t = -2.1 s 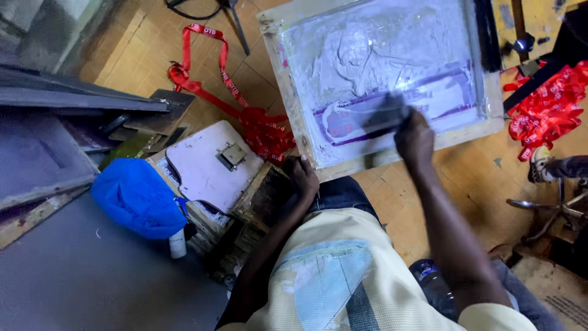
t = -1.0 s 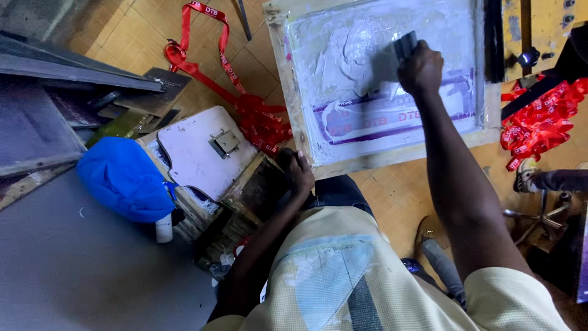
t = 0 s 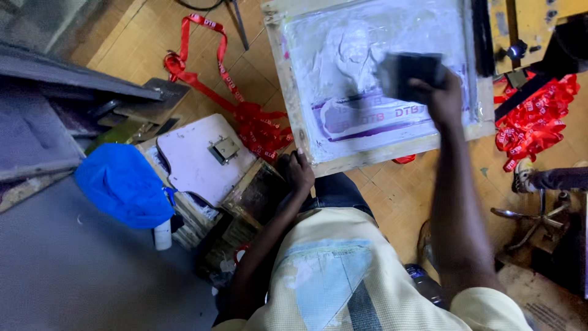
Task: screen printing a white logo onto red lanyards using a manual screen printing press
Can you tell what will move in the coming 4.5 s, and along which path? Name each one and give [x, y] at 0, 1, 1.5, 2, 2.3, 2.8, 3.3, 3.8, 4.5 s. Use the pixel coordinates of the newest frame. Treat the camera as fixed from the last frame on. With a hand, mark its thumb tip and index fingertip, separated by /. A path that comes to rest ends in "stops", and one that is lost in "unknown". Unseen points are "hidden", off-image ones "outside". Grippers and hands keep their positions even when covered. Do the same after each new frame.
small dark squeegee: [412, 75] [473, 92] [333, 120] [435, 100] [475, 90] [382, 115] [313, 130] [469, 58] [487, 40]
right hand: [409, 83]/[419, 67] [463, 96]/[479, 91] [339, 133]/[342, 121] [434, 105]/[441, 102] [474, 94]/[483, 92] [382, 128]/[390, 120] [314, 140]/[323, 127] [462, 62]/[469, 51] [488, 47]/[505, 25]

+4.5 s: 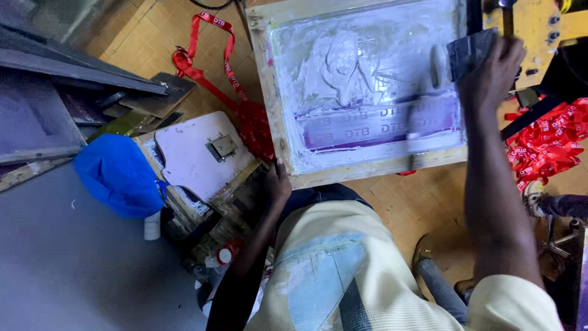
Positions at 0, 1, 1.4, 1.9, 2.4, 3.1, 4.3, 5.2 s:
wooden printing screen: [364, 86] [426, 90] [418, 91] [413, 86] [473, 78] stops
red lanyard ribbon: hidden hidden hidden [395, 145] [395, 145] [406, 140] [359, 150] [347, 153]
left hand: [279, 160]/[283, 159] [285, 157]/[292, 160] [304, 162]/[306, 173] [303, 159]/[305, 164] [303, 155]/[311, 156] [307, 153]/[309, 152] [194, 166]/[194, 164] [174, 167]/[180, 167]
right hand: [474, 63]/[489, 41] [441, 169]/[454, 164] [442, 151]/[462, 147] [478, 145]/[484, 133] [474, 148]/[479, 137] [496, 123]/[499, 127] [486, 122]/[494, 129] [481, 124]/[488, 132]

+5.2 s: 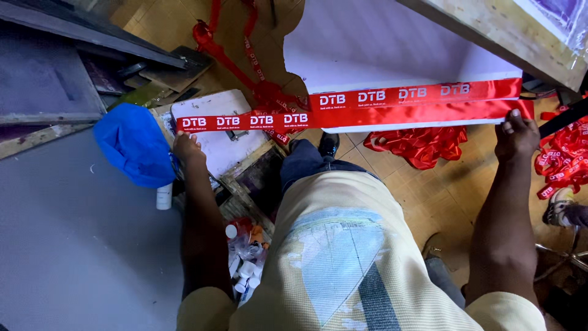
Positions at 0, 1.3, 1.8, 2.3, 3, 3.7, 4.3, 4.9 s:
wooden printing screen: [519, 29] [519, 29] [519, 29] [519, 29] [519, 29] [519, 29] [447, 12] outside
red lanyard ribbon: [354, 118] [359, 115] [359, 112] [360, 109] [363, 108] [390, 99] [385, 100] [385, 100]
left hand: [180, 132]/[186, 133] [191, 131]/[197, 131] [197, 132]/[202, 132] [197, 133]/[203, 135] [206, 135]/[212, 135] [326, 132]/[329, 113] [295, 104]/[308, 107] [299, 107]/[302, 107]
right hand: [511, 109]/[517, 118] [521, 118]/[529, 120] [520, 110]/[534, 113] [516, 109]/[537, 112] [515, 101]/[545, 112] [452, 121]/[452, 114] [535, 95]/[505, 92] [535, 72]/[544, 68]

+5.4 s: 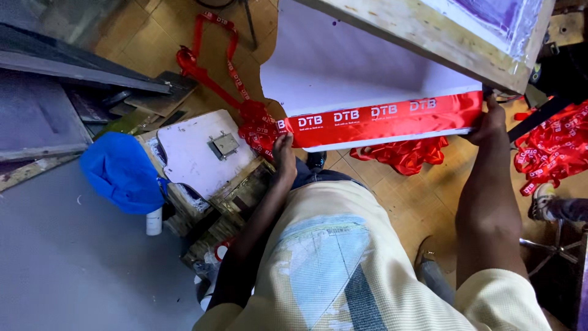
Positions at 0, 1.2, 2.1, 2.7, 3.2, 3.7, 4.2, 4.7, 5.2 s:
wooden printing screen: [455, 29] [455, 29] [455, 29] [455, 29] [455, 29] [455, 29] [455, 29] [455, 29] [401, 22]
red lanyard ribbon: [386, 112] [410, 136] [328, 130] [329, 127] [331, 125] [335, 125] [394, 133] stops
left hand: [290, 134]/[291, 133] [290, 128]/[294, 134] [172, 154]/[170, 152] [166, 148]/[165, 149] [167, 156]/[166, 153] [179, 147]/[179, 155] [331, 141]/[330, 126] [280, 147]/[275, 137] [297, 136]/[304, 141]
right hand: [491, 90]/[466, 97] [557, 156]/[553, 135] [487, 110]/[493, 117] [482, 104]/[487, 113] [479, 108]/[486, 113] [477, 105]/[495, 117] [345, 136]/[348, 124] [437, 118]/[444, 113] [438, 85]/[451, 76]

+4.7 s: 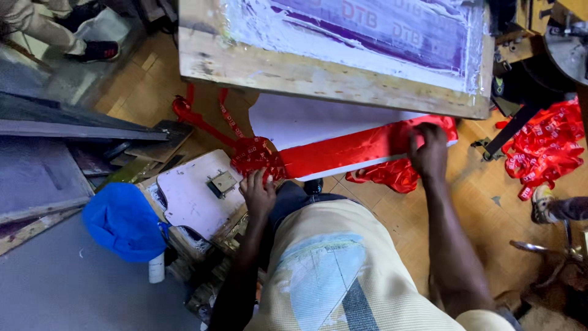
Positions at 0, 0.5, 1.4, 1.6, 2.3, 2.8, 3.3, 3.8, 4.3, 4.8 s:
wooden printing screen: [345, 48] [333, 51] [337, 94] [336, 103] [340, 110] [341, 111] [337, 114] [338, 117] [334, 111] [331, 111]
small dark squeegee: hidden hidden [471, 43] [471, 43] [414, 104] [366, 135] [359, 138] [259, 165] [412, 126] [341, 139]
left hand: [271, 176]/[266, 168] [284, 163]/[291, 167] [238, 178]/[245, 201] [248, 188]/[253, 202] [263, 181]/[266, 184] [263, 176]/[268, 184] [256, 178]/[263, 184] [264, 184]/[271, 190] [258, 181]/[268, 185] [258, 180]/[268, 186]
right hand: [411, 133]/[417, 127] [399, 101]/[406, 91] [408, 176]/[412, 172] [453, 87]/[464, 87] [418, 110]/[427, 102] [383, 149]/[385, 135] [369, 145]/[381, 141] [279, 173]/[284, 165] [423, 126]/[434, 122] [352, 143]/[363, 141]

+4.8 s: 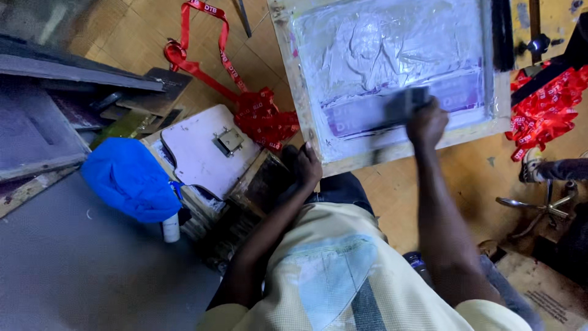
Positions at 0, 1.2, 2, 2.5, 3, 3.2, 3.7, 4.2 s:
wooden printing screen: [388, 70] [389, 75] [410, 71] [491, 77] [517, 77] [514, 67] [500, 45] [500, 45]
small dark squeegee: [412, 103] [500, 52] [540, 40] [540, 40] hidden hidden hidden hidden
left hand: [307, 144]/[313, 150] [309, 148]/[311, 154] [325, 166]/[328, 185] [336, 150]/[331, 144] [314, 142]/[322, 150] [319, 145]/[323, 153] [323, 140]/[331, 146] [327, 140]/[334, 145]
right hand: [411, 107]/[421, 105] [487, 51]/[499, 41] [433, 142]/[443, 140] [476, 186]/[488, 173] [516, 167]/[530, 155] [533, 158]/[540, 143] [565, 129]/[550, 130] [491, 109]/[498, 115]

